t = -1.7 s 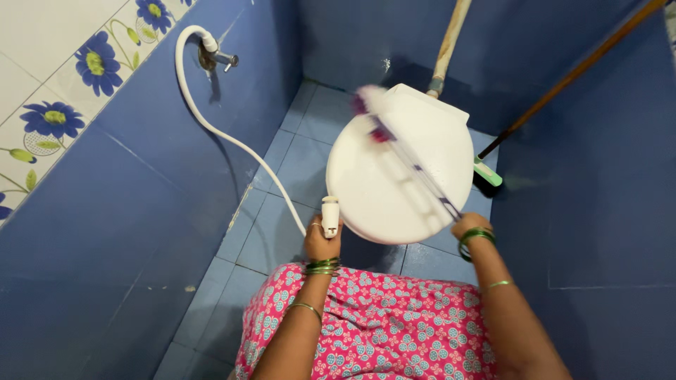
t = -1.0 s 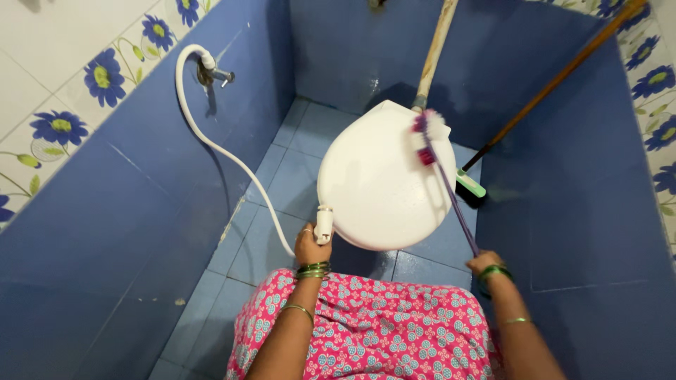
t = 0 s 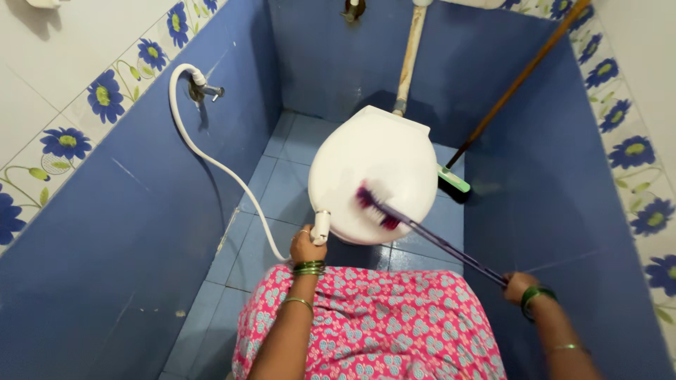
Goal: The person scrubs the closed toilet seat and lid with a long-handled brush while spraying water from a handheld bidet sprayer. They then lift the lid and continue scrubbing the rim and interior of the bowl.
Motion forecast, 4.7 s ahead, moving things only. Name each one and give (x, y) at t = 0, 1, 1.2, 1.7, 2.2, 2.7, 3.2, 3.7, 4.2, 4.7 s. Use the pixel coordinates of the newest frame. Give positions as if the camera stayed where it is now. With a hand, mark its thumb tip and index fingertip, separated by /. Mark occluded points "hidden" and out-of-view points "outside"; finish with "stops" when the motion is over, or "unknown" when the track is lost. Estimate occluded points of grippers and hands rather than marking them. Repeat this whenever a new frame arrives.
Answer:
purple long-handled toilet brush: (429, 235) (405, 193) (357, 209) (410, 175) (383, 165) (352, 182) (410, 175) (423, 181) (417, 241) (431, 245)
white bidet sprayer with hose: (320, 229) (339, 257) (335, 254) (327, 244) (329, 234) (328, 236) (316, 229) (311, 224) (315, 225) (317, 227)
left hand: (320, 234)/(315, 227) (333, 264)/(332, 254) (331, 259)/(330, 249) (336, 244)/(321, 241) (329, 238)/(322, 232) (326, 242)/(321, 232) (323, 233)/(307, 232) (322, 227)/(308, 231) (325, 227)/(311, 230) (327, 229)/(313, 230)
right hand: (501, 289)/(499, 277) (410, 248)/(418, 247) (394, 259)/(399, 251) (401, 224)/(407, 226) (396, 219)/(403, 212) (382, 237)/(385, 224) (411, 232)/(419, 232) (448, 240)/(457, 230) (484, 286)/(484, 268) (494, 293)/(493, 273)

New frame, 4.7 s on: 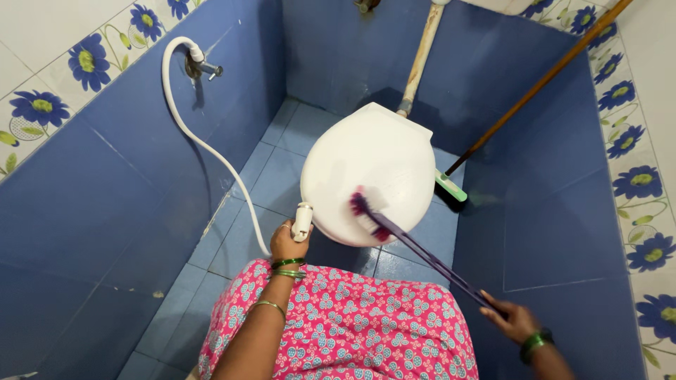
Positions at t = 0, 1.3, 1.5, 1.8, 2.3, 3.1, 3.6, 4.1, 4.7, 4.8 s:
purple long-handled toilet brush: (420, 252) (439, 180) (388, 205) (406, 180) (347, 191) (350, 176) (416, 207) (419, 197) (449, 210) (452, 208)
white bidet sprayer with hose: (302, 223) (302, 223) (303, 221) (303, 220) (304, 221) (309, 222) (308, 226) (315, 233) (385, 241) (392, 233)
left hand: (313, 226)/(298, 226) (311, 223)/(297, 224) (311, 224)/(297, 224) (312, 223)/(297, 225) (312, 223)/(297, 222) (307, 229)/(300, 223) (302, 231)/(300, 225) (305, 238)/(305, 232) (378, 243)/(377, 241) (382, 232)/(382, 231)
right hand: (479, 309)/(481, 287) (446, 242)/(461, 234) (432, 267)/(437, 256) (441, 240)/(446, 230) (394, 241)/(400, 230) (372, 236)/(382, 230) (395, 262)/(392, 257) (402, 248)/(397, 242) (413, 248)/(411, 241) (414, 249)/(414, 242)

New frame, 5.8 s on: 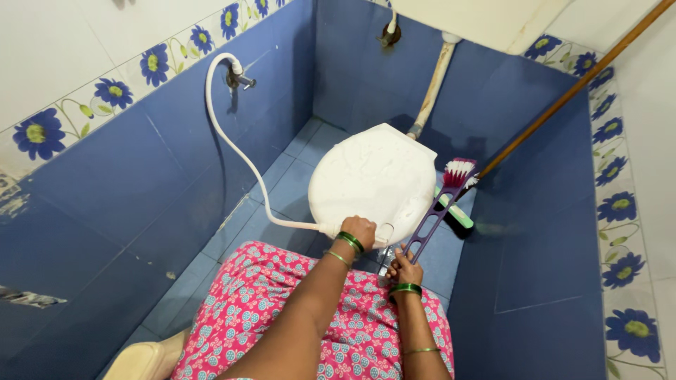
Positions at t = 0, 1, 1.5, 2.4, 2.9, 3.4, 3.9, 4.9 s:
purple long-handled toilet brush: (435, 212) (421, 204) (427, 224) (419, 167) (375, 132) (392, 122) (382, 123) (390, 119)
white bidet sprayer with hose: (378, 233) (371, 193) (370, 207) (313, 187) (315, 190) stops
left hand: (368, 233)/(368, 233) (360, 196)/(361, 194) (357, 210)/(359, 207) (321, 193)/(307, 187) (323, 194)/(309, 190) stops
right hand: (399, 250)/(401, 244) (396, 245)/(394, 251) (395, 248)/(397, 255) (406, 210)/(417, 208) (386, 162)/(396, 152) (401, 151)/(412, 139) stops

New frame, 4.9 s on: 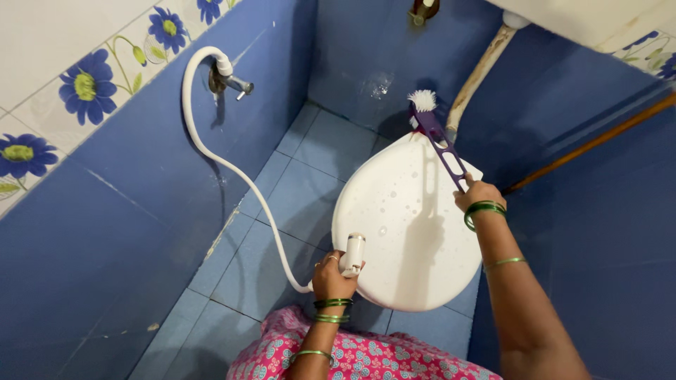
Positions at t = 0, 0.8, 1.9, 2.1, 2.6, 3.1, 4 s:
purple long-handled toilet brush: (443, 149) (493, 192) (467, 187) (467, 192) (458, 192) (431, 237) (480, 263)
right hand: (453, 194)/(465, 171) (476, 240)/(494, 235) (456, 233)/(473, 221) (441, 240)/(459, 233) (437, 251)/(459, 236) (454, 320)/(464, 290) (507, 337)/(509, 338)

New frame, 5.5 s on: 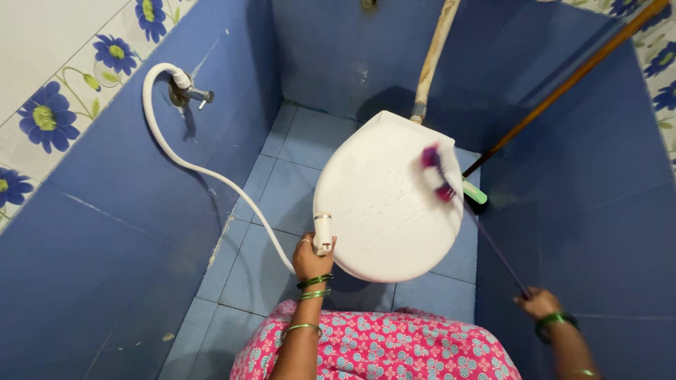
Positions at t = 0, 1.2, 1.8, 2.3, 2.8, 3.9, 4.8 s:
purple long-handled toilet brush: (475, 222) (475, 278) (408, 205) (396, 224) (382, 210) (432, 192) (390, 273)
white bidet sprayer with hose: (322, 234) (320, 233) (315, 233) (316, 229) (318, 230) (322, 240) (333, 306)
left hand: (334, 237)/(318, 236) (333, 238)/(318, 237) (329, 237)/(315, 237) (330, 234)/(314, 233) (331, 234)/(315, 233) (331, 244)/(314, 238) (331, 314)/(324, 301)
right hand: (508, 294)/(516, 293) (521, 353)/(535, 350) (479, 262)/(479, 255) (472, 269)/(480, 271) (418, 270)/(441, 253) (415, 265)/(442, 246) (421, 356)/(436, 321)

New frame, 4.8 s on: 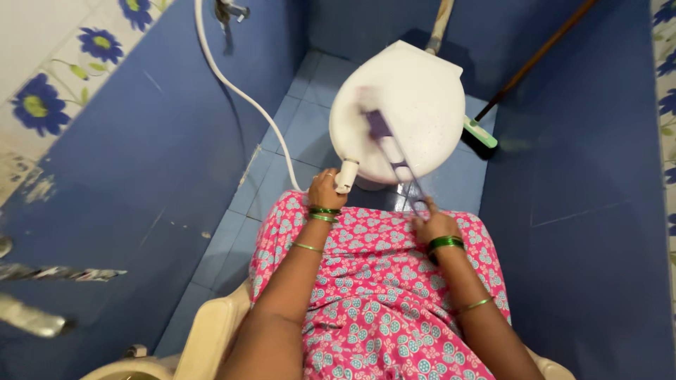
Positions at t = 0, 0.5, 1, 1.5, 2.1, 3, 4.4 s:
purple long-handled toilet brush: (394, 155) (397, 189) (454, 187) (452, 196) (467, 132) (401, 144) (442, 141)
white bidet sprayer with hose: (345, 176) (339, 169) (342, 171) (343, 167) (333, 155) (344, 152) (349, 153)
left hand: (343, 184)/(339, 172) (348, 175)/(332, 168) (352, 175)/(335, 171) (352, 171)/(337, 168) (341, 161)/(329, 156) (346, 160)/(338, 150) (351, 161)/(342, 150)
right hand: (415, 220)/(431, 197) (436, 248)/(445, 218) (495, 250)/(506, 220) (508, 255)/(513, 225) (457, 192)/(475, 176) (415, 212)/(433, 191) (432, 202)/(453, 190)

